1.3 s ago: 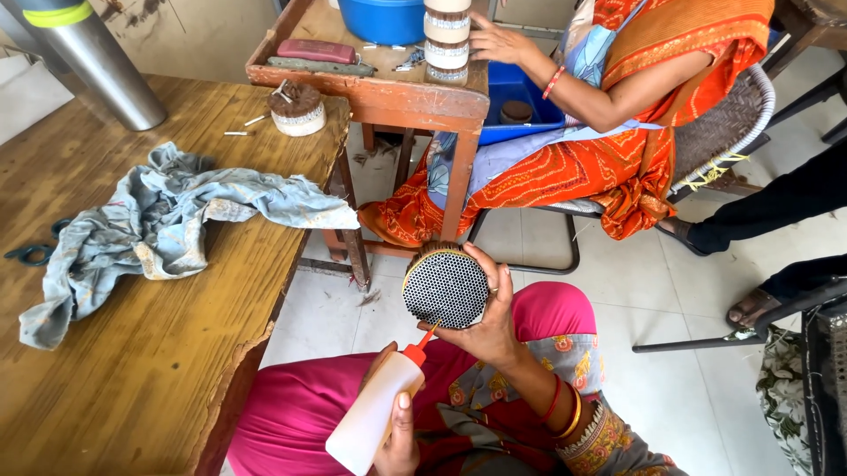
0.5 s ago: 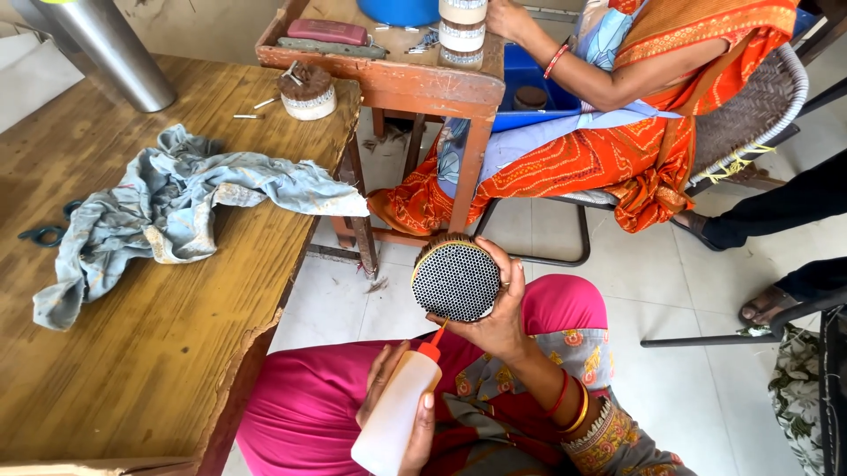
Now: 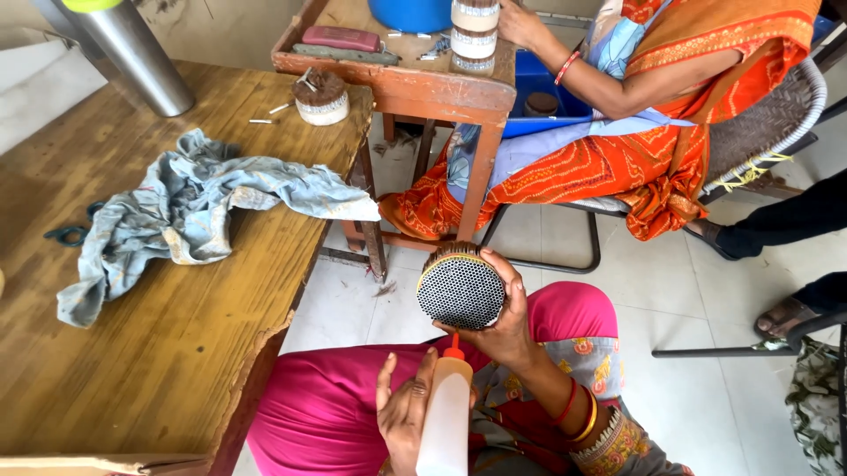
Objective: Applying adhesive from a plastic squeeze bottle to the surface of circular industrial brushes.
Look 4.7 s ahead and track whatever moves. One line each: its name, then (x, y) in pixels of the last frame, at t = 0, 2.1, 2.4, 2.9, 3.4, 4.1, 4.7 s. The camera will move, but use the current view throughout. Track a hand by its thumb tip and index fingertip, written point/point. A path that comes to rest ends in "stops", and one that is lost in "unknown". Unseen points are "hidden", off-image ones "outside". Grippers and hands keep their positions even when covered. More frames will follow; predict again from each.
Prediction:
plastic squeeze bottle with red nozzle: (446, 416) (223, 202) (244, 234) (191, 306) (161, 317) (157, 329) (157, 316)
round brush with yellow and pink bands: (461, 288) (222, 228) stops
light blue cloth rag: (199, 202) (281, 122) (275, 119) (248, 155) stops
left hand: (468, 391)/(449, 370) (216, 191)/(255, 177) (210, 239)/(263, 213) (153, 310)/(205, 276) (115, 328)/(172, 271) (112, 369)/(168, 282) (357, 331)/(364, 297)
right hand: (437, 324)/(518, 277) (276, 71)/(285, 56) (254, 88)/(251, 63) (221, 204)/(206, 199) (380, 139)/(294, 154) (400, 211)/(293, 220) (420, 329)/(343, 327)

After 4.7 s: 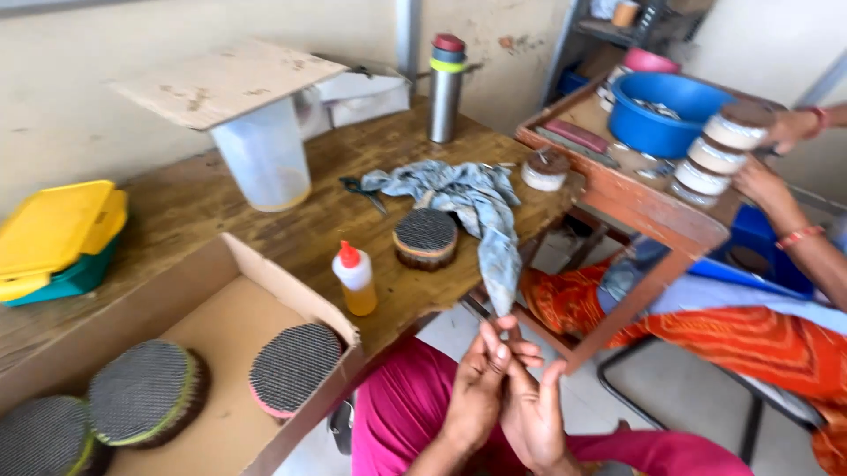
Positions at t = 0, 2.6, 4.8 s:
round brush with green band: (146, 393) hidden (479, 264)
left hand: (503, 340)/(515, 320) (509, 319)/(512, 308) (431, 339)/(482, 312)
right hand: (559, 366)/(486, 335) (622, 317)/(628, 311) (495, 351)/(470, 234)

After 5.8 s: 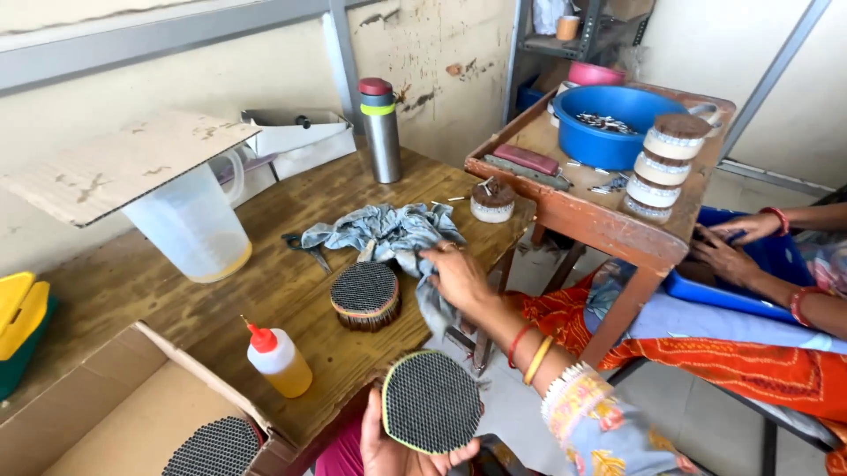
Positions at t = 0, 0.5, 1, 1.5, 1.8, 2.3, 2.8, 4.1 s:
plastic squeeze bottle with red nozzle: (279, 362) (279, 362) (279, 362) (279, 362) (279, 362) (279, 362) (315, 349) (431, 436)
round brush with yellow and pink bands: (365, 295) (387, 252) (499, 245) (443, 261) (436, 259) stops
round brush with green band: (431, 401) (411, 366) (382, 295) (377, 315) (385, 336) (446, 390) (457, 471) (477, 454)
left hand: (365, 395)/(426, 367) (367, 367)/(397, 329) (415, 320)/(386, 263) (386, 316)/(367, 287) (330, 346)/(374, 311) (287, 383)/(349, 336) (284, 374)/(318, 338) (414, 454)/(430, 433)
right hand: (427, 285)/(424, 243) (378, 286)/(385, 200) (477, 275)/(546, 215) (431, 297)/(456, 204) (406, 356)/(414, 259) (452, 440)/(462, 340) outside/(457, 427) outside/(480, 419)

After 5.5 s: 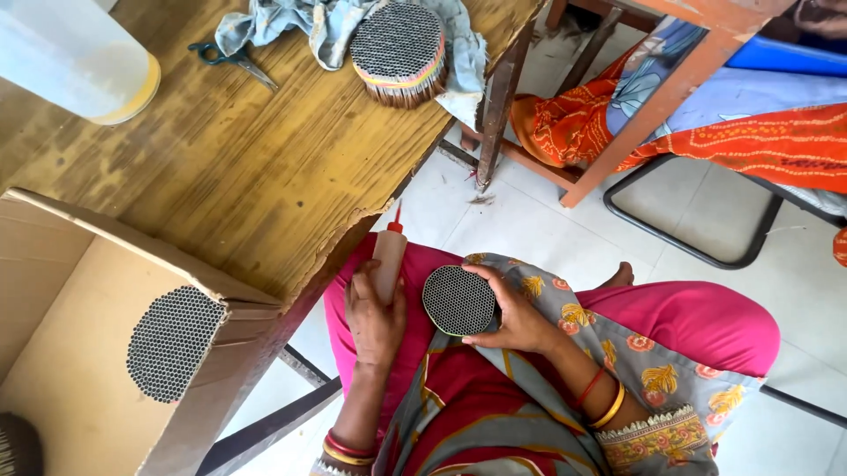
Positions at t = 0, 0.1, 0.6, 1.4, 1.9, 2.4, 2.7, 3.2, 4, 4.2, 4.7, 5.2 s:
plastic squeeze bottle with red nozzle: (386, 262) (389, 279) (413, 317) (418, 337) (403, 336) (393, 329) (385, 316) (414, 342) (453, 356) (463, 354) (472, 365) (473, 374)
round brush with green band: (459, 300) (462, 301) (460, 308) (471, 310) (471, 310) (470, 321) (470, 295) (475, 305) (478, 306) (474, 306) stops
left hand: (398, 283)/(373, 263) (400, 300)/(370, 272) (406, 343)/(401, 315) (425, 332)/(435, 310) (397, 333)/(420, 316) (378, 322)/(412, 307) (382, 311)/(405, 296) (433, 339)/(425, 310) (485, 344)/(459, 313) (492, 344)/(470, 307) (498, 351)/(478, 317) (501, 358)/(480, 324)
right hand: (468, 342)/(466, 266) (471, 342)/(468, 267) (470, 307)/(464, 288) (487, 318)/(480, 312) (574, 265)/(565, 267) (483, 365)/(482, 279) (477, 339)/(487, 262) (471, 350)/(483, 272) (471, 348)/(482, 284) (473, 354)/(484, 279) (475, 353)/(474, 284) (474, 356)/(471, 282)

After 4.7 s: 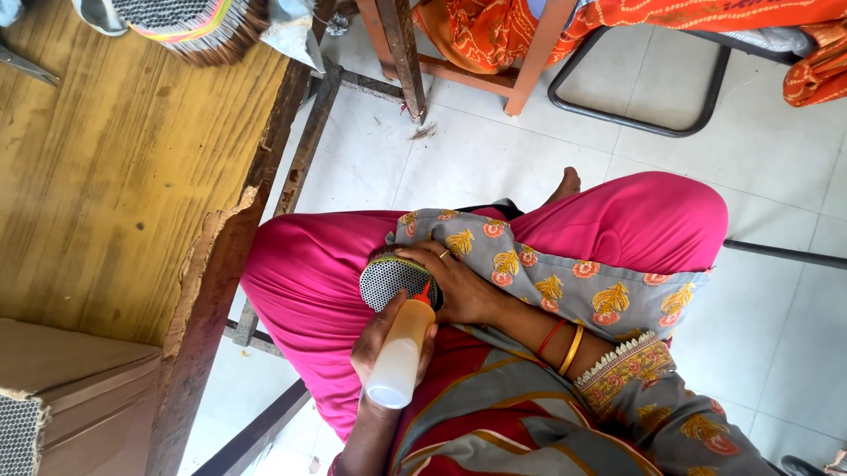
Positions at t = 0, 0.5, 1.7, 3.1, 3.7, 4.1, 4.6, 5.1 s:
plastic squeeze bottle with red nozzle: (401, 352) (404, 362) (410, 365) (413, 364) (410, 370) stops
left hand: (432, 323)/(401, 294) (437, 331)/(404, 302) (440, 334)/(409, 307) (443, 335)/(411, 307) (442, 339)/(411, 310) stops

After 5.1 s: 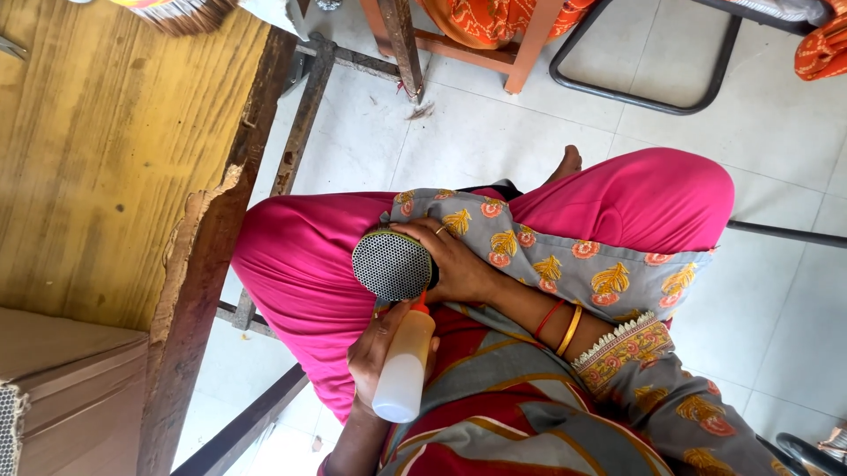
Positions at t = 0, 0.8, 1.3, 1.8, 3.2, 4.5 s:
plastic squeeze bottle with red nozzle: (404, 364) (392, 367) (400, 345) (403, 350) stops
left hand: (437, 333)/(404, 302) (427, 332)/(398, 306) (428, 312)/(396, 289) (430, 315)/(399, 290) (431, 318)/(397, 292) (431, 321)/(398, 294)

